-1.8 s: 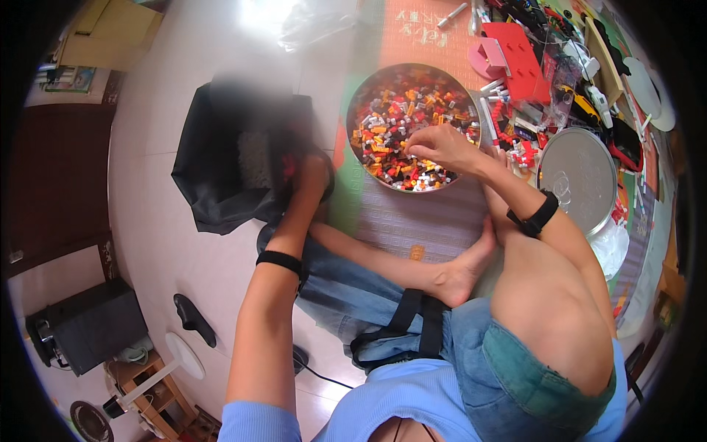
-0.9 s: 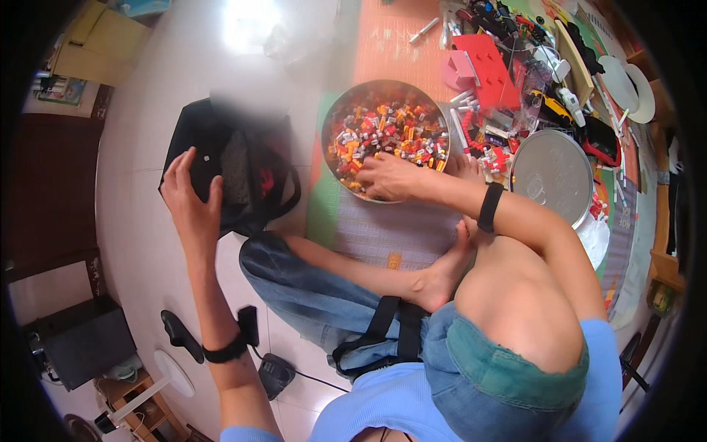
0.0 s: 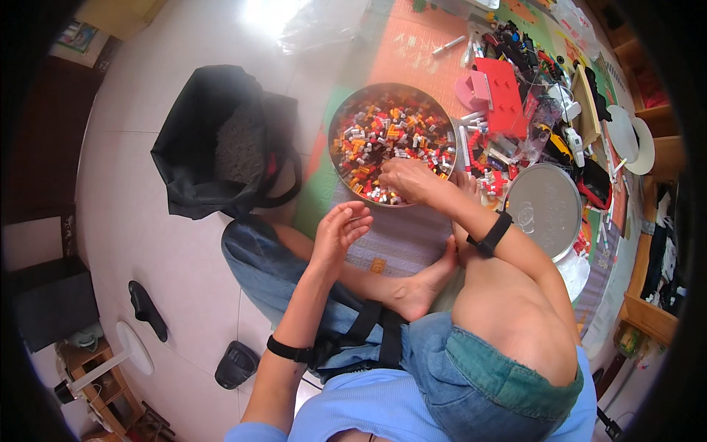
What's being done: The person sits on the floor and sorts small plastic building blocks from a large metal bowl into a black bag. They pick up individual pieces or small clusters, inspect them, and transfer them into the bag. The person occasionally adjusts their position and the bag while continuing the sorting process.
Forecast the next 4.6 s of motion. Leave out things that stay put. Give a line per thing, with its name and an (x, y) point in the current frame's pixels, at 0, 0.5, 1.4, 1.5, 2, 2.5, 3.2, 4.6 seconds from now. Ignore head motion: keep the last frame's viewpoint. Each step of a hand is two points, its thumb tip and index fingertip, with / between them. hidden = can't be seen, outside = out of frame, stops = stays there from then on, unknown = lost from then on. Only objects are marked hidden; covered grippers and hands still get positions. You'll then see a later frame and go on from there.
right hand: (392, 188)/(389, 185) (383, 197)/(380, 195) (390, 198)/(382, 193) (385, 197)/(376, 190) (387, 194)/(386, 187) (374, 185)/(376, 189) (379, 196)/(375, 193) (385, 170)/(371, 170)

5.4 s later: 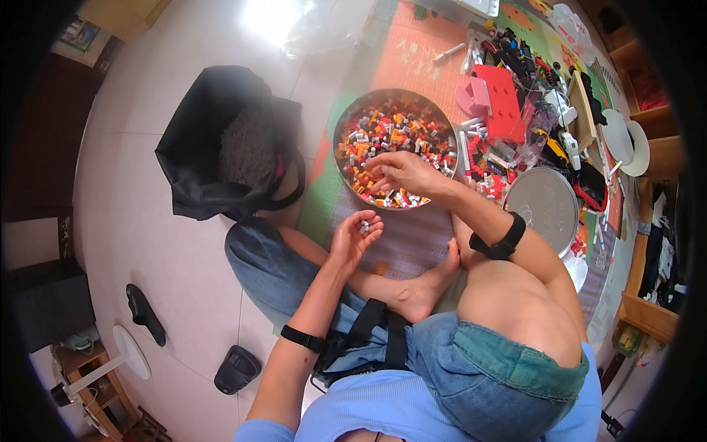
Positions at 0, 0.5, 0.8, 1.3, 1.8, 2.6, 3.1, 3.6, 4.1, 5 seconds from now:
right hand: (378, 166)/(366, 167) (380, 174)/(362, 168) (362, 200)/(362, 194) (403, 201)/(389, 199) (393, 191)/(393, 194) (369, 193)/(370, 187) (367, 190)/(369, 184) (373, 186)/(374, 181) (366, 164)/(364, 156) (381, 157)/(368, 177)

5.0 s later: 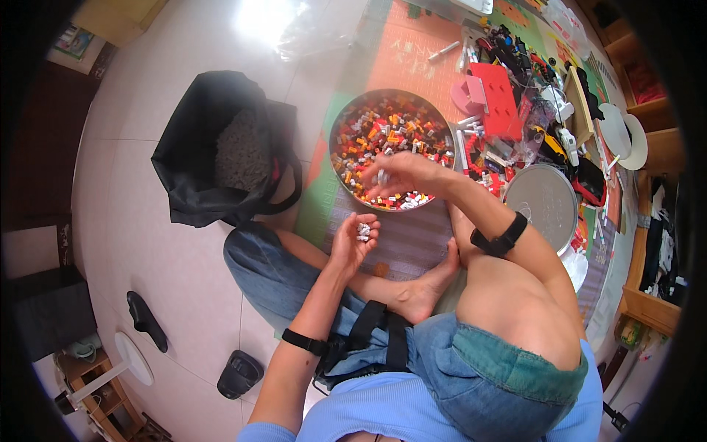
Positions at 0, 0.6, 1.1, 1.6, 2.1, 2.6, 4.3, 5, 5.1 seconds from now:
right hand: (378, 157)/(365, 178) (403, 205)/(415, 192) (392, 178)/(385, 180) (393, 157)/(377, 163) (385, 161)/(379, 163) (393, 144)/(383, 171) (373, 222)/(348, 217) (366, 212)/(353, 222) (365, 210)/(354, 222)

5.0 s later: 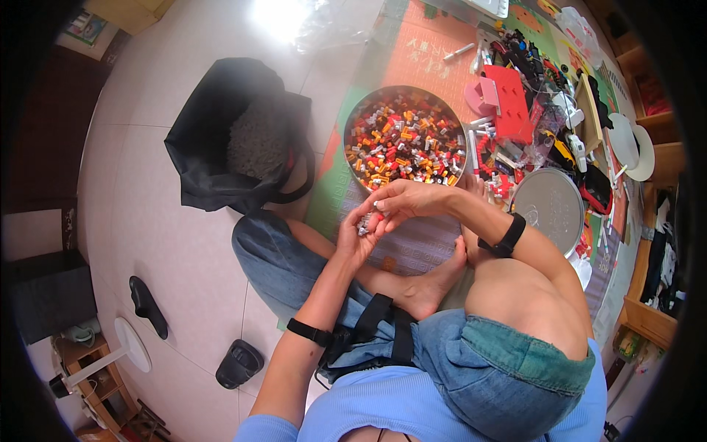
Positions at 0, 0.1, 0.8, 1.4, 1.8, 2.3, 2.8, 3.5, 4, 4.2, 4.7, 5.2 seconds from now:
left hand: (362, 204)/(374, 201) (363, 204)/(375, 202) (367, 205)/(380, 204) (378, 206)/(384, 209) (371, 203)/(377, 211) (370, 204)/(377, 207) (370, 208)/(380, 214) (361, 200)/(362, 225) (240, 162)/(250, 158) (371, 201)/(383, 207) (378, 208)/(386, 214) (384, 208)/(392, 217)
right hand: (377, 205)/(364, 214) (376, 203)/(364, 214) (404, 180)/(389, 176) (384, 202)/(380, 196) (383, 208)/(380, 196) (383, 209)/(380, 196) (401, 181)/(382, 177) (397, 160)/(386, 163) (417, 142)/(408, 146) (412, 170)/(406, 169) (403, 186)/(384, 174) (417, 151)/(413, 150)

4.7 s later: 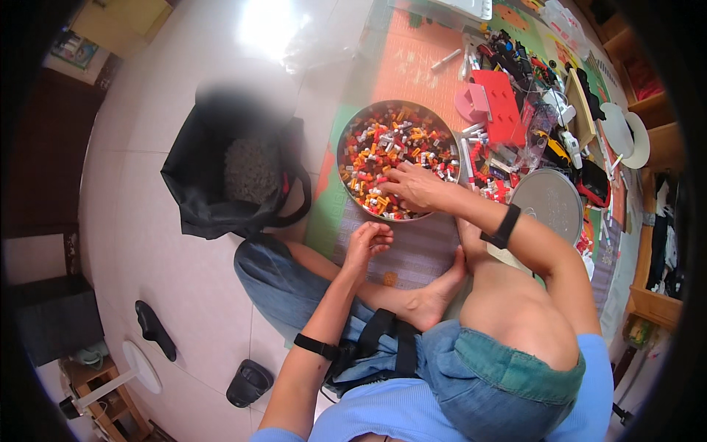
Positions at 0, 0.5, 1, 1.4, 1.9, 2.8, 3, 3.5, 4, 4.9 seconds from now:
handful of small gray blocks: hidden hidden (385, 225) (382, 241) (381, 244) (384, 251) stops
left hand: (377, 224)/(386, 229) (383, 224)/(391, 232) (377, 216)/(396, 229) (374, 217)/(394, 219) (369, 215)/(394, 214) (393, 236)/(400, 231) (389, 234)/(396, 234) (388, 232)/(398, 237) (384, 227)/(399, 239) (390, 228)/(397, 232)
right hand: (401, 201)/(381, 189) (412, 165)/(409, 163) (396, 227)/(387, 220) (382, 213)/(377, 205) (388, 244)/(382, 234) (429, 184)/(428, 180) (443, 160)/(441, 159) (437, 170)/(441, 166) (427, 181)/(429, 177) (434, 175)/(434, 172)

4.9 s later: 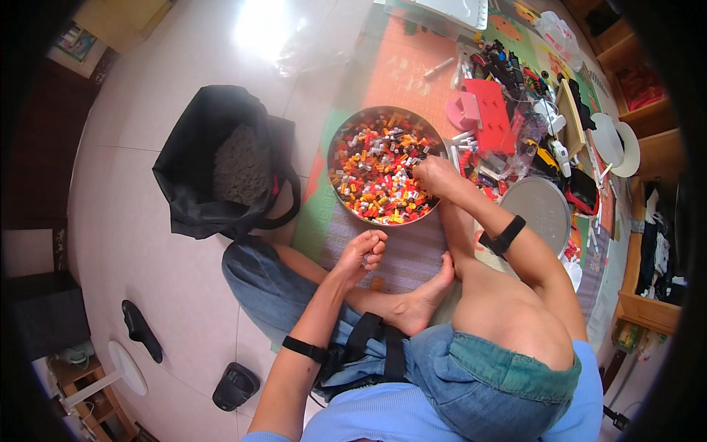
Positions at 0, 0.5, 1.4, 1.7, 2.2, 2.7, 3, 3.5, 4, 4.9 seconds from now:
left hand: (377, 233)/(384, 237) (376, 238)/(384, 240) (375, 231)/(384, 240) (373, 229)/(388, 245) (372, 227)/(391, 244) (379, 242)/(387, 243) (377, 240)/(387, 242) (378, 238)/(388, 242) (382, 240)/(395, 256) (431, 227)/(417, 251)
right hand: (422, 181)/(422, 178) (420, 191)/(419, 182) (410, 193)/(414, 190) (409, 190)/(411, 187) (388, 222)/(383, 216) (392, 200)/(388, 182) (409, 173)/(403, 175) (403, 182)/(402, 182) (447, 189)/(433, 181) (460, 207)/(459, 198)

